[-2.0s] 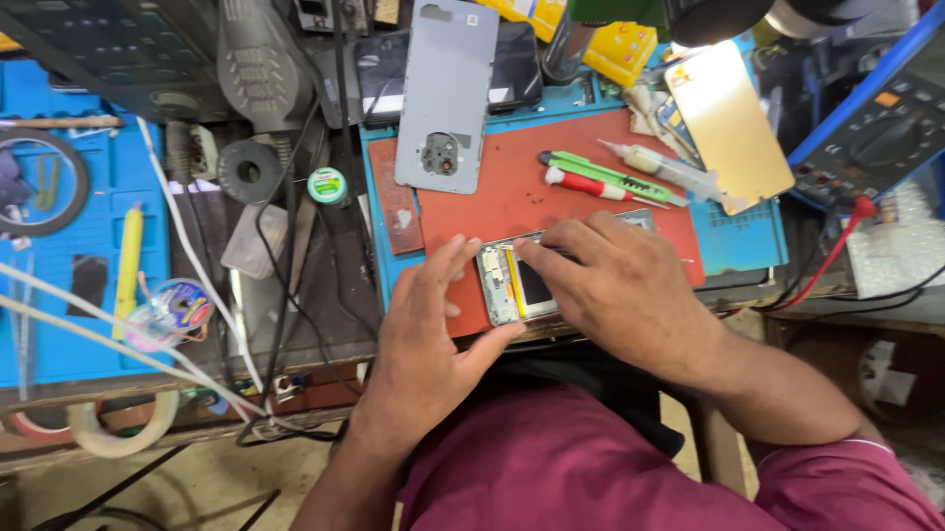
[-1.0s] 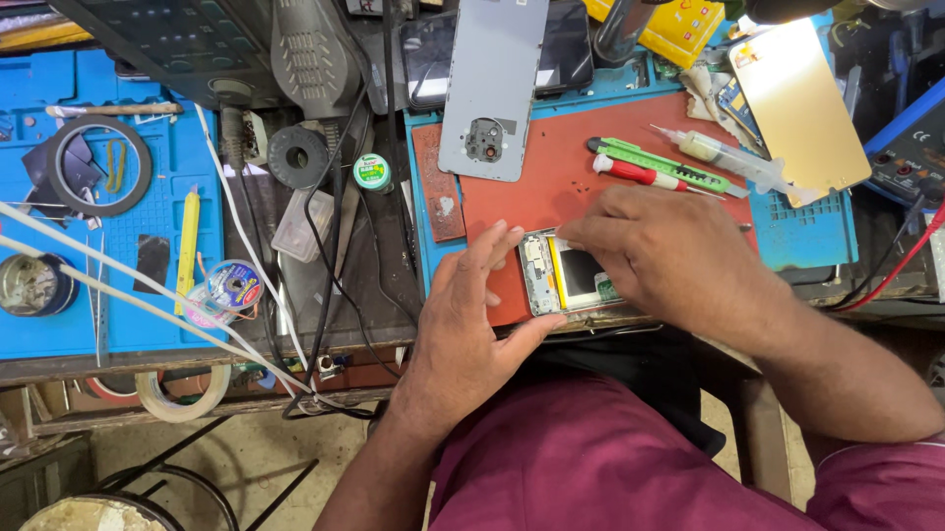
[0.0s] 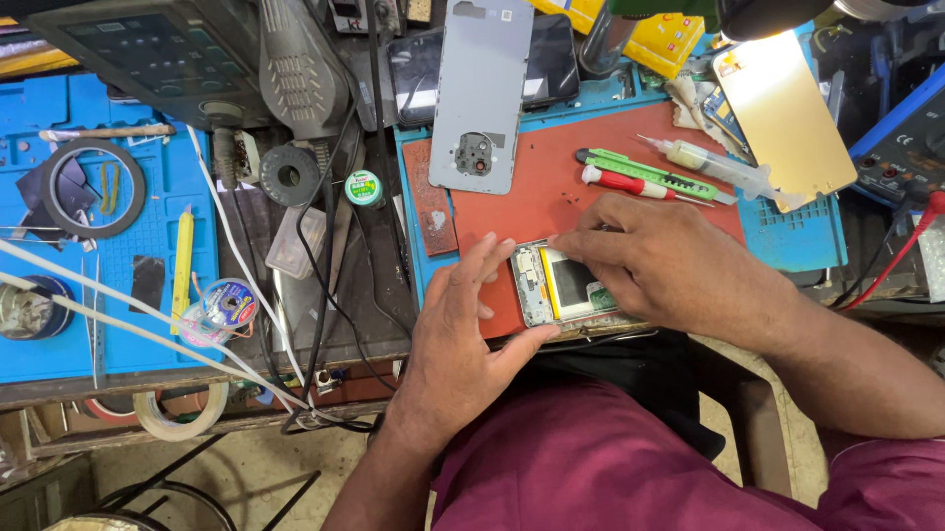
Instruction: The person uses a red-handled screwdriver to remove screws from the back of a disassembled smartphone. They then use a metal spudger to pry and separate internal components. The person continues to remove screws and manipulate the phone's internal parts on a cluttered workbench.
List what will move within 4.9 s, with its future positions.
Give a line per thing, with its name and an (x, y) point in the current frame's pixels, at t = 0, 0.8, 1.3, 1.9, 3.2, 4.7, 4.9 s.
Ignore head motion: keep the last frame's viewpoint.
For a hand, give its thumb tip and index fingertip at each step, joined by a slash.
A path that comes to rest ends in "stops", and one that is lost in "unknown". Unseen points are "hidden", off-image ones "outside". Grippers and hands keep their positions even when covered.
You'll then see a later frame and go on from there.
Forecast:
red-handled screwdriver: (629, 184) (629, 184) (629, 184) (629, 184) (622, 215) (547, 230) (539, 238)
tiny thin metal part: (549, 240) (585, 393) hidden hidden hidden hidden hidden
left hand: (550, 338)/(490, 235) (580, 405)/(568, 395) (591, 443)/(567, 430) (553, 347)/(491, 245) (548, 341)/(474, 223) stops
right hand: (594, 269)/(559, 245) (634, 397)/(601, 382) (709, 353)/(692, 325) (653, 199)/(663, 172) (600, 232)/(640, 171) (529, 257)/(528, 190) (535, 257)/(526, 201)

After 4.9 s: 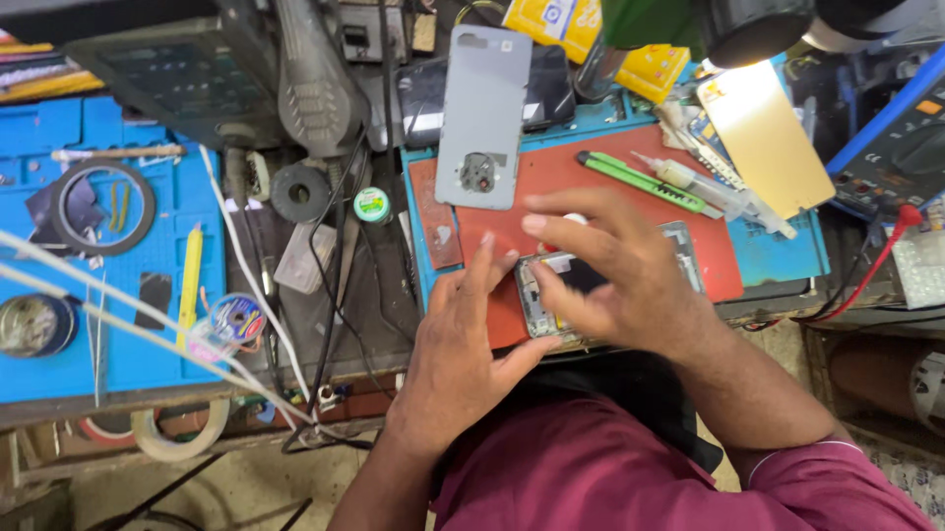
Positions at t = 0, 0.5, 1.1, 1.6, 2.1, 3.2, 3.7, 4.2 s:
red-handled screwdriver: (548, 245) (560, 245) (578, 242) (591, 228) (573, 241) (554, 243) (560, 244) (650, 201)
left hand: (552, 347)/(482, 234) (555, 348)/(483, 233) (555, 348)/(490, 234) (553, 348)/(497, 245) (552, 347)/(507, 256) stops
right hand: (543, 263)/(539, 209) (548, 266)/(558, 209) (567, 261)/(598, 195) (566, 249)/(616, 184) (549, 265)/(586, 210) (545, 261)/(556, 206) (545, 266)/(564, 205) (610, 218)/(681, 162)

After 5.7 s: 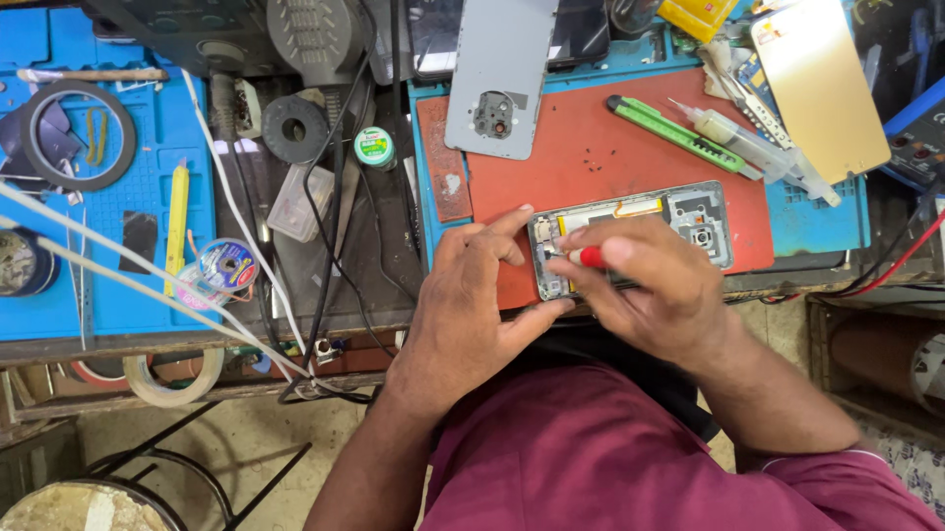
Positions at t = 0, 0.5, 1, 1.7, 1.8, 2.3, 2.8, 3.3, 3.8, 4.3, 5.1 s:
red-handled screwdriver: (592, 257) (573, 251) (596, 249) (597, 249) (594, 256) (677, 214) (711, 97) (648, 264) (583, 289) (606, 273) (599, 275)
right hand: (561, 269)/(613, 235) (574, 274)/(579, 238) (584, 274)/(596, 230) (575, 280)/(609, 220) (573, 277)/(611, 218) (628, 236)/(715, 158) (622, 147)/(659, 90) (599, 283)/(684, 232) (571, 301)/(599, 272) (582, 295)/(609, 249) (590, 295)/(616, 248)

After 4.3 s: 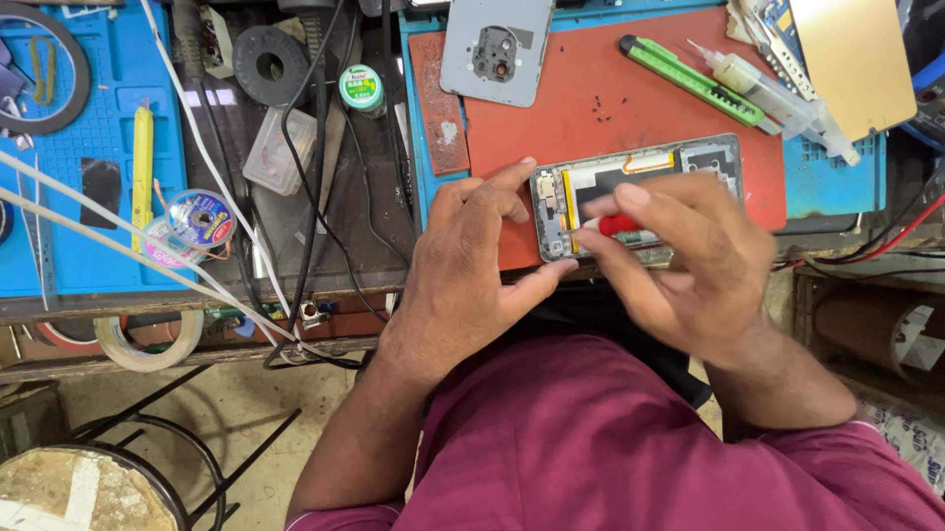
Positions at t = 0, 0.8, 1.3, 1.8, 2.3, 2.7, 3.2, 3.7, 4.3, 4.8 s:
red-handled screwdriver: (616, 224) (608, 227) (610, 222) (651, 213) (703, 7) (666, 121) (608, 190) (591, 190) (573, 191) (581, 187)
right hand: (587, 251)/(624, 194) (595, 251)/(631, 194) (594, 242)/(636, 189) (615, 232)/(707, 155) (637, 87)/(646, 27) (625, 149)/(680, 74) (566, 209)/(626, 147) (542, 221)/(559, 173) (552, 210)/(578, 154) (537, 207)/(573, 138)

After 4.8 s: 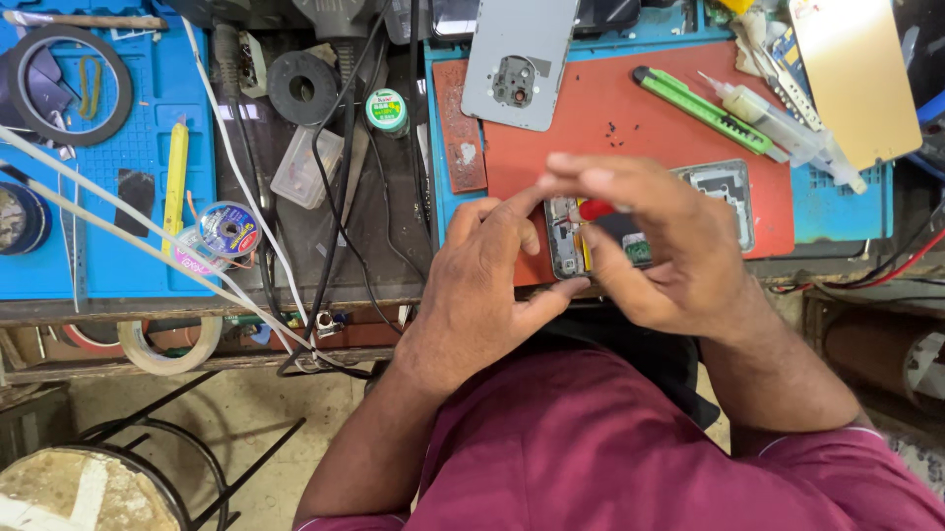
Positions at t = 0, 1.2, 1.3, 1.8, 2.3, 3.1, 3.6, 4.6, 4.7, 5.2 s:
red-handled screwdriver: (594, 209) (613, 216) (591, 261) (591, 289) (604, 302) (580, 317) (567, 311) (618, 229) (614, 229) (588, 234)
left hand: (572, 289)/(539, 183) (572, 291)/(542, 191) (567, 290)/(544, 191) (571, 294)/(542, 188) (573, 295)/(548, 184) (552, 296)/(518, 244) (560, 296)/(532, 207) (557, 298)/(523, 217) (557, 297)/(524, 217) (554, 295)/(521, 192)
right hand: (551, 227)/(587, 164) (616, 241)/(639, 149) (598, 264)/(580, 192) (584, 270)/(558, 212) (563, 271)/(561, 221) (572, 294)/(545, 246) (568, 295)/(541, 240) (577, 239)/(651, 181) (575, 240)/(642, 183) (569, 247)/(592, 197)

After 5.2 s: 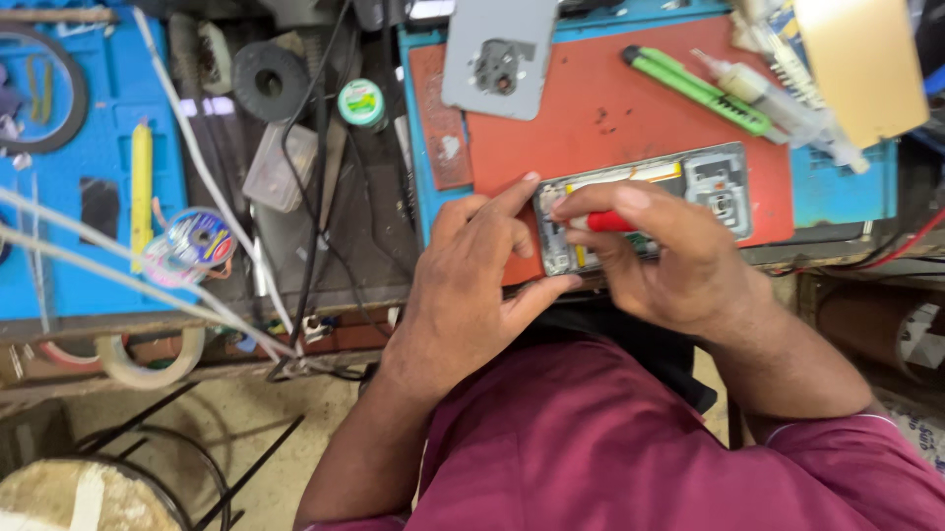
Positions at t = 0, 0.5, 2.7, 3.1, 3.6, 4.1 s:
red-handled screwdriver: (605, 221) hidden hidden (539, 291) (603, 273) (605, 276)
left hand: (567, 287)/(530, 177) (566, 288)/(535, 177) (557, 238)/(565, 140) (546, 276)/(545, 172) (566, 287)/(531, 176) (571, 286)/(531, 181)
right hand: (583, 235)/(613, 181) (567, 243)/(571, 180) (498, 322)/(496, 301) (558, 326)/(530, 314) (573, 288)/(608, 244) (562, 287)/(601, 257)

